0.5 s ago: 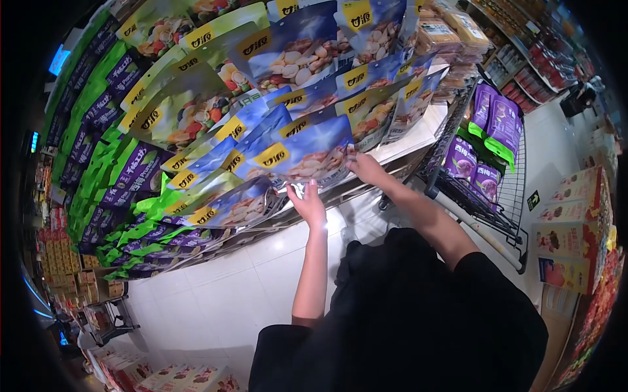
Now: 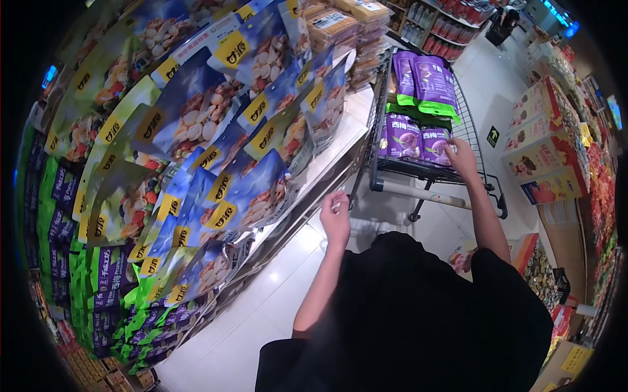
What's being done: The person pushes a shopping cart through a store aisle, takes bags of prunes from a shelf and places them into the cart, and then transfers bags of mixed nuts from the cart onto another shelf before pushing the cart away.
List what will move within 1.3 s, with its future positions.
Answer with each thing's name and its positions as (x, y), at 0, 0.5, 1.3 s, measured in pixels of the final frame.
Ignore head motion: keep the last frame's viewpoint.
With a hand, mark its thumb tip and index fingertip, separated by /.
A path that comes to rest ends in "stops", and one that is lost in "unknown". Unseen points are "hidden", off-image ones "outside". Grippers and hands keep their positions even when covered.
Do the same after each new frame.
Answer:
shopping cart: (425, 132) (442, 137) (463, 137)
left hand: (342, 198)/(340, 193) (382, 184)/(376, 167) (453, 177)/(454, 163)
right hand: (445, 147)/(446, 144) (467, 192)/(472, 185) (488, 185)/(485, 179)

